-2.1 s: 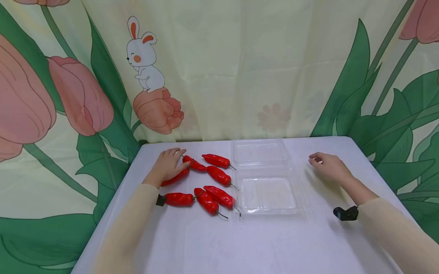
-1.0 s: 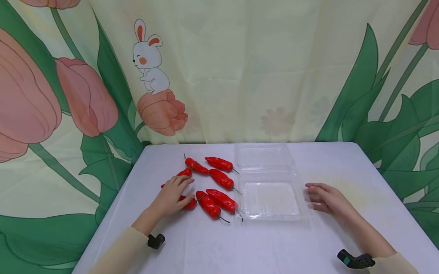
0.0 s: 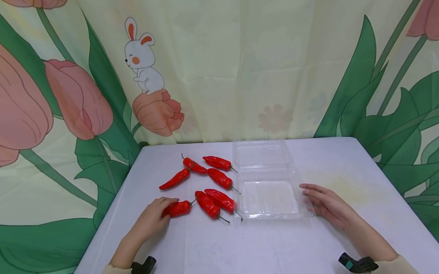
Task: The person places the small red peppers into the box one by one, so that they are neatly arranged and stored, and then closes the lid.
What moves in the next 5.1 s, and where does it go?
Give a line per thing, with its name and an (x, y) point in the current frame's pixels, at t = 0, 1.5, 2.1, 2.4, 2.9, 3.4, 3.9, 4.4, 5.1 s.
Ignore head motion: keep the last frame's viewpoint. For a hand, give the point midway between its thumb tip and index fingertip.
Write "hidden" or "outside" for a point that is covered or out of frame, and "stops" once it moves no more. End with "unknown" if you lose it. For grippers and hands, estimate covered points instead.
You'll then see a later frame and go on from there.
small red pepper: (176, 209) (185, 199) (200, 190) (207, 190) (219, 194) (230, 195) (238, 196) (246, 197) (254, 197)
left hand: (176, 211) (184, 202) (199, 192) (206, 191) (218, 195) (230, 197) (237, 198) (245, 198) (252, 198)

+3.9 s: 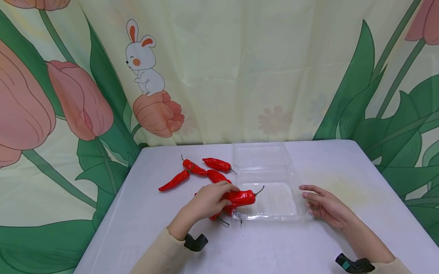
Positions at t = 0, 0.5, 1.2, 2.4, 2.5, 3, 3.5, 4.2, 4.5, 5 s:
small red pepper: (238, 198) (246, 199) (254, 199) (262, 206) (261, 206) (259, 207) (261, 209) (260, 208) (260, 205) (260, 204)
left hand: (237, 199) (244, 199) (252, 199) (261, 205) (261, 205) (260, 206) (261, 208) (259, 206) stops

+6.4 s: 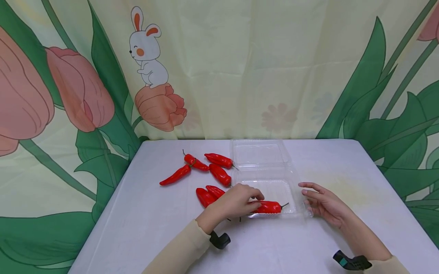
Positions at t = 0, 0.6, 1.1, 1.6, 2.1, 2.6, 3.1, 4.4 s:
small red pepper: (206, 199) (206, 199) (206, 199) (206, 199) (206, 199) (213, 205) (209, 204) (204, 206)
left hand: (265, 205) (255, 203) (245, 203) (232, 203) (220, 207) (214, 208) (211, 209) (208, 211)

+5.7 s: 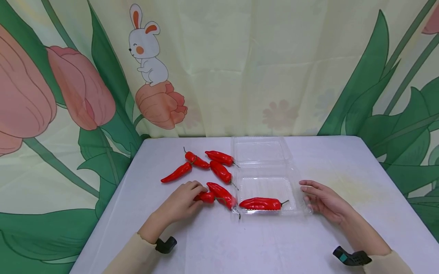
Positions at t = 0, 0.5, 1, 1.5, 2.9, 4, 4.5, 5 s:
small red pepper: (202, 197) (204, 192) (203, 190) (205, 190) (227, 178) (245, 181) (252, 183) (257, 184)
left hand: (208, 201) (207, 193) (206, 192) (208, 191) (231, 180) (249, 183) (257, 185) (263, 185)

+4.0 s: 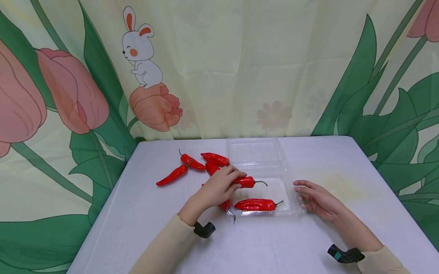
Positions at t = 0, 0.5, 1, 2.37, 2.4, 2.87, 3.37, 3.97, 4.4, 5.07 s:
small red pepper: (241, 182) (248, 184) (253, 185) (257, 191) (257, 191) (257, 194) (256, 192) (256, 192) stops
left hand: (245, 184) (253, 186) (258, 186) (262, 190) (262, 190) (261, 191) (261, 190) (261, 190) (259, 190) (253, 188)

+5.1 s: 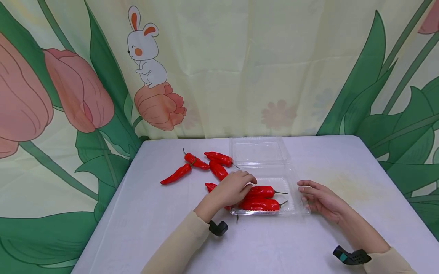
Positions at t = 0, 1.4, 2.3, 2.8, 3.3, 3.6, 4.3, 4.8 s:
small red pepper: (213, 189) (213, 189) (223, 197) (222, 198) (221, 198) (217, 199) stops
left hand: (257, 188) (230, 189) (221, 198) (222, 197) (220, 198) (217, 199) stops

